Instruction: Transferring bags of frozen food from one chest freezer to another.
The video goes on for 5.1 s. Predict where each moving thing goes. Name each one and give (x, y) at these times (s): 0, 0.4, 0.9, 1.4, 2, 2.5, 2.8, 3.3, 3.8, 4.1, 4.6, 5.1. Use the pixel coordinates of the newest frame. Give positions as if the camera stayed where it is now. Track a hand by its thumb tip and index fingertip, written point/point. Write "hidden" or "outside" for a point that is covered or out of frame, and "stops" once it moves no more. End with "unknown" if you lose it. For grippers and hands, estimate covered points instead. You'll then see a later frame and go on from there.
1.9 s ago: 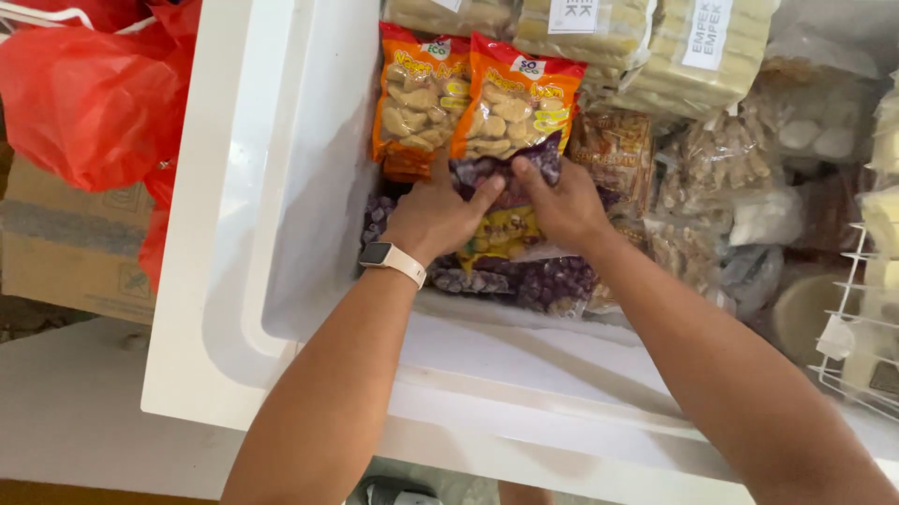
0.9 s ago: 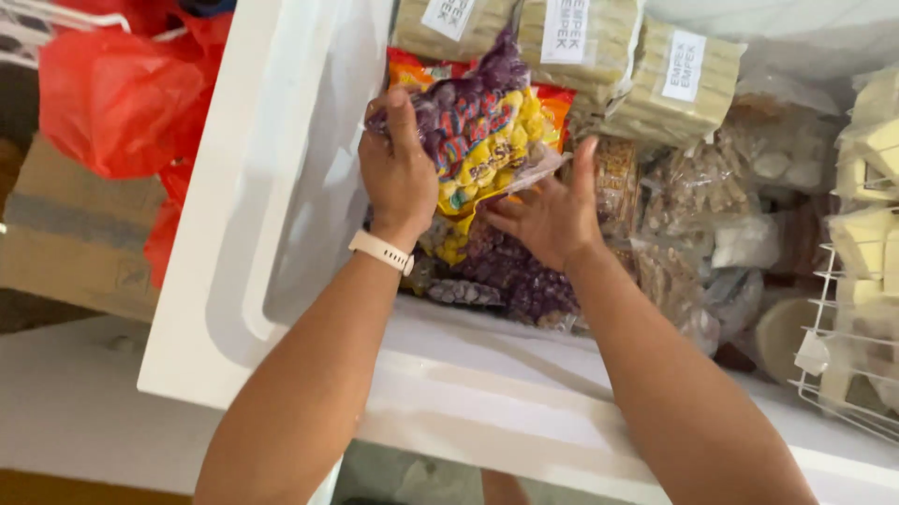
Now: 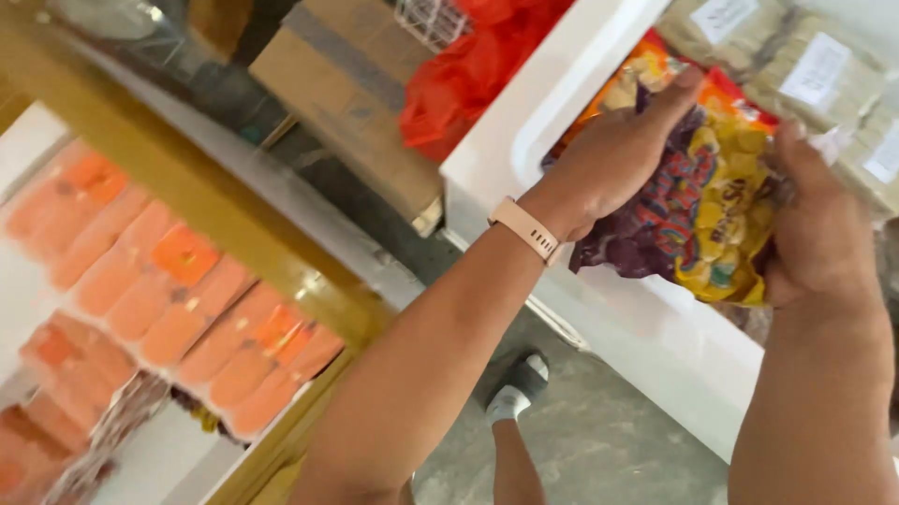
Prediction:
purple and yellow meatball bag: (688, 203) (209, 346) (82, 447) (227, 426) (260, 406) (237, 412) (237, 432) stops
left hand: (679, 92)/(662, 110) (147, 289)/(233, 281) (72, 428)/(98, 412) (201, 428)/(204, 426) (266, 409)/(256, 420) (248, 411)/(233, 418) (227, 405)/(209, 407) (143, 294)/(167, 296) (676, 197)/(661, 191) (633, 219)/(631, 216) (662, 202)/(647, 174) (635, 215)/(618, 203)
right hand: (776, 128)/(745, 113) (271, 266)/(266, 257) (104, 411)/(123, 397) (261, 405)/(272, 393) (277, 421)/(272, 394) (237, 427)/(250, 416) (182, 380)/(206, 381) (166, 284)/(178, 281) (692, 180)/(685, 182) (650, 214)/(643, 223) (579, 280)/(581, 273) (622, 277)/(633, 270)

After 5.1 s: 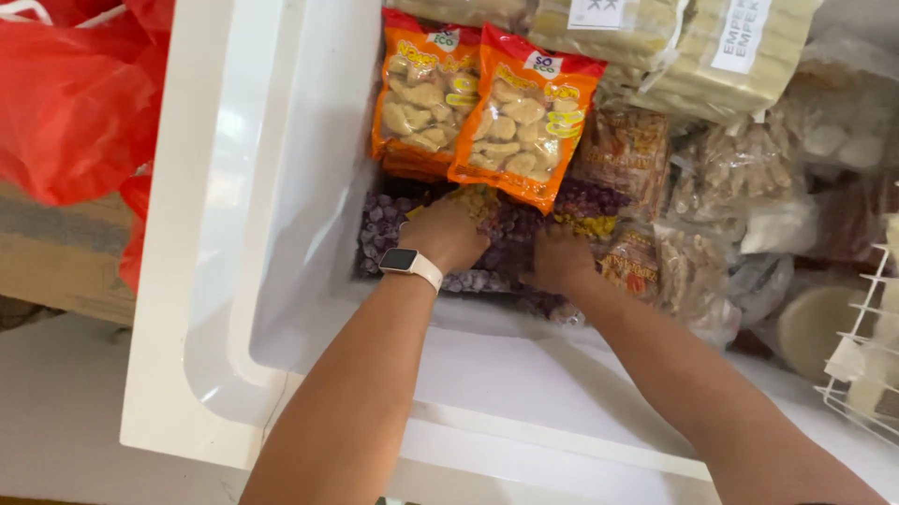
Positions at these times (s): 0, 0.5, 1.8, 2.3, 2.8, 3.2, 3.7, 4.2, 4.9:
purple and yellow meatball bag: (541, 274) (562, 268) (517, 191) (548, 238) outside outside outside outside outside
left hand: (485, 242)/(468, 227) (497, 236)/(481, 205) (498, 127)/(478, 157) (428, 141)/(503, 162) outside outside outside outside/(241, 503) outside
right hand: (528, 275)/(540, 256) (557, 293)/(575, 248) (538, 254)/(566, 152) (617, 217)/(568, 204) outside outside outside outside outside

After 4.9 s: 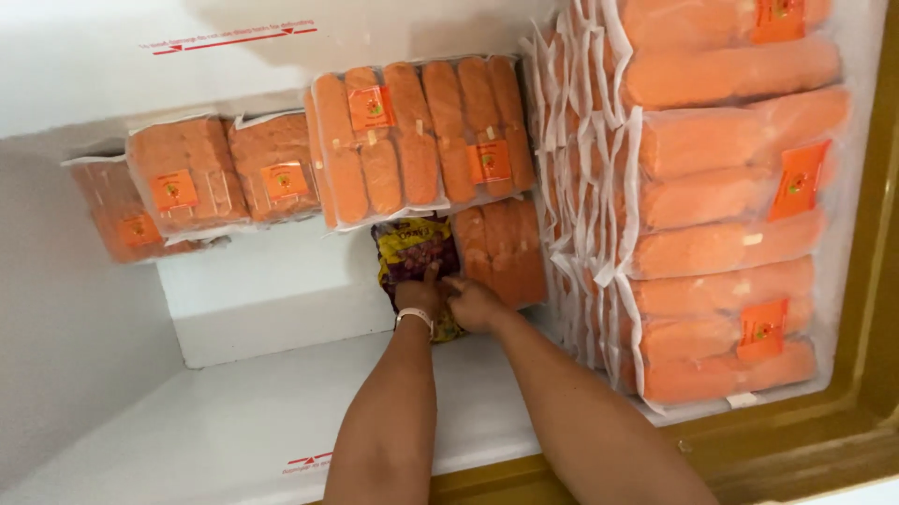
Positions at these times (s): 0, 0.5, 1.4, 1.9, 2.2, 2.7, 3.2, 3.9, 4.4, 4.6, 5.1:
purple and yellow meatball bag: (890, 414) (890, 414) (890, 414) (890, 414) (826, 388) (880, 399) outside outside outside outside outside
left hand: (441, 261)/(425, 285) (476, 296)/(473, 289) outside outside outside outside outside outside outside outside outside
right hand: (451, 296)/(438, 281) (520, 246)/(513, 264) outside outside/(890, 377) (826, 354)/(810, 353) (877, 359)/(860, 349) outside outside outside outside outside

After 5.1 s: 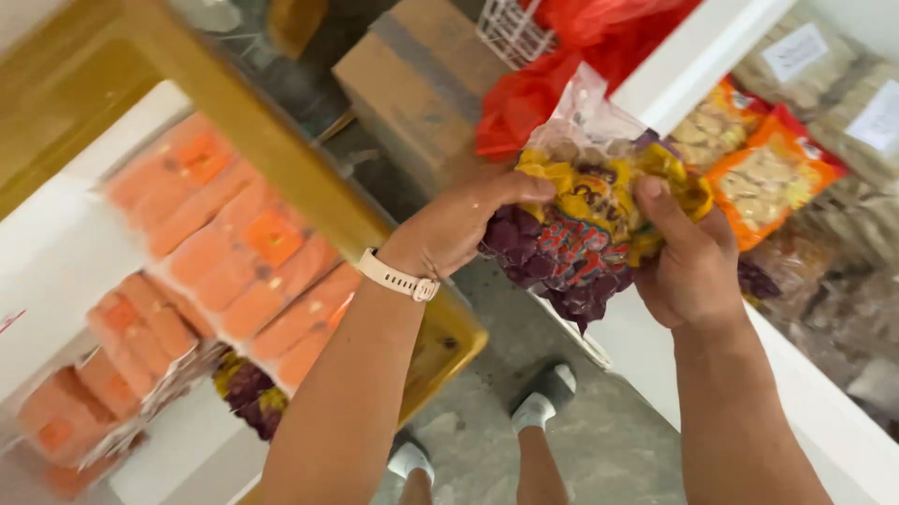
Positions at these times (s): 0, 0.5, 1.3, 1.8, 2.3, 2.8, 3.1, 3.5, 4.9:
purple and yellow meatball bag: (583, 217) (137, 376) (283, 398) (282, 405) (263, 419) stops
frosty purple and yellow meatball bag: (637, 273) (637, 273) (637, 273) (637, 273) (637, 273) (637, 273) (637, 273) (637, 273) (809, 199)
left hand: (527, 181)/(548, 187) (89, 397)/(130, 358) (268, 405)/(242, 407) (272, 412)/(248, 412) (269, 403)/(266, 401) (325, 250)/(343, 279) (695, 227)/(664, 253) (718, 259)/(690, 250) (799, 217)/(784, 199)
right hand: (655, 182)/(634, 152) (211, 347)/(227, 331) (302, 405)/(310, 405) (301, 415)/(300, 406) (264, 362)/(281, 369) (368, 235)/(360, 257) (712, 227)/(689, 249) (692, 264)/(690, 270) (832, 237)/(837, 208)

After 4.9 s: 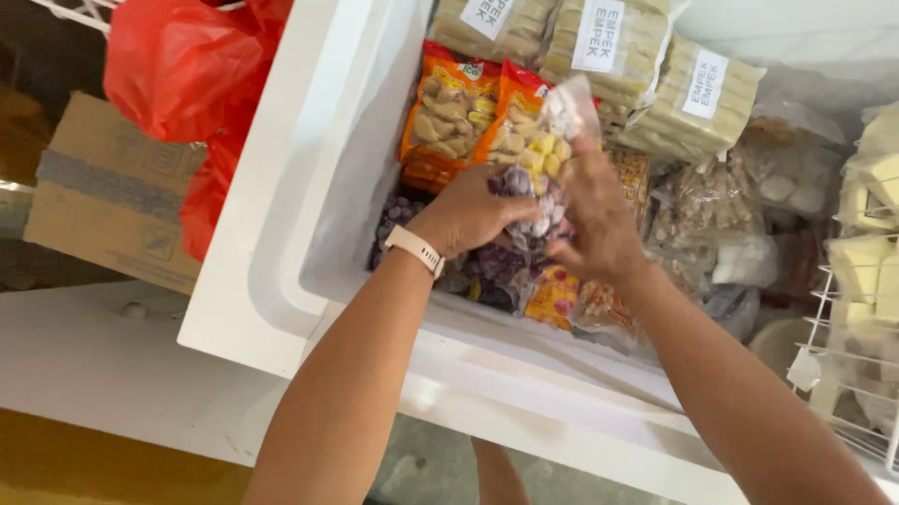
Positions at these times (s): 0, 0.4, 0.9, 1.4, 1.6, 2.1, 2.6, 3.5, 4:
frosty purple and yellow meatball bag: (541, 175) (425, 227) outside outside outside outside outside outside outside
left hand: (534, 203)/(527, 179) (376, 237)/(419, 210) outside outside outside outside outside outside outside
right hand: (576, 208)/(582, 163) (486, 193)/(448, 177) outside outside outside outside outside outside outside

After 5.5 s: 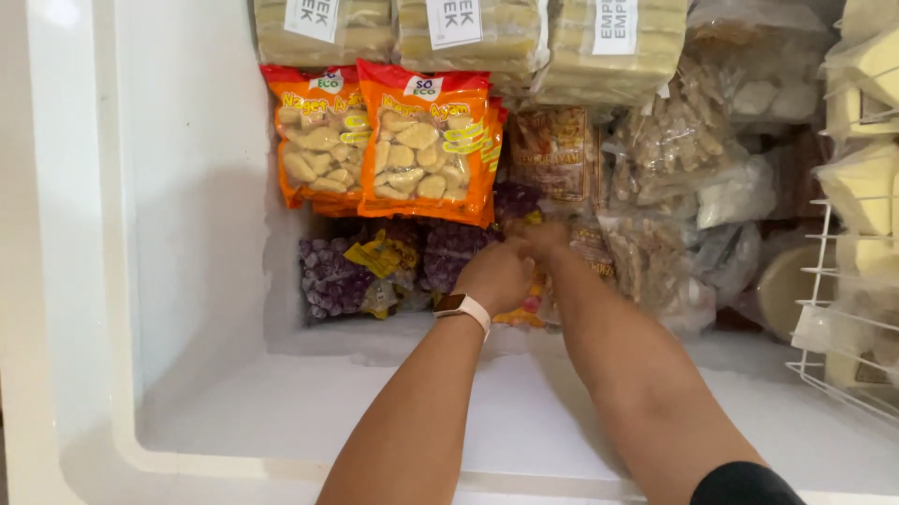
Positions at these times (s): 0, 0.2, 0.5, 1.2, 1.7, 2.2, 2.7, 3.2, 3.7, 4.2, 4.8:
purple and yellow meatball bag: (523, 215) (523, 216) (536, 235) outside outside outside outside outside outside outside hidden
left hand: (526, 263)/(524, 257) (517, 256)/(516, 229) (521, 217)/(471, 212) outside/(139, 443) outside outside outside outside outside outside (362, 293)/(365, 282)
right hand: (511, 226)/(544, 222) (511, 230)/(536, 218) (546, 227)/(548, 224) (168, 474)/(208, 422) outside outside outside outside outside outside (364, 285)/(368, 273)

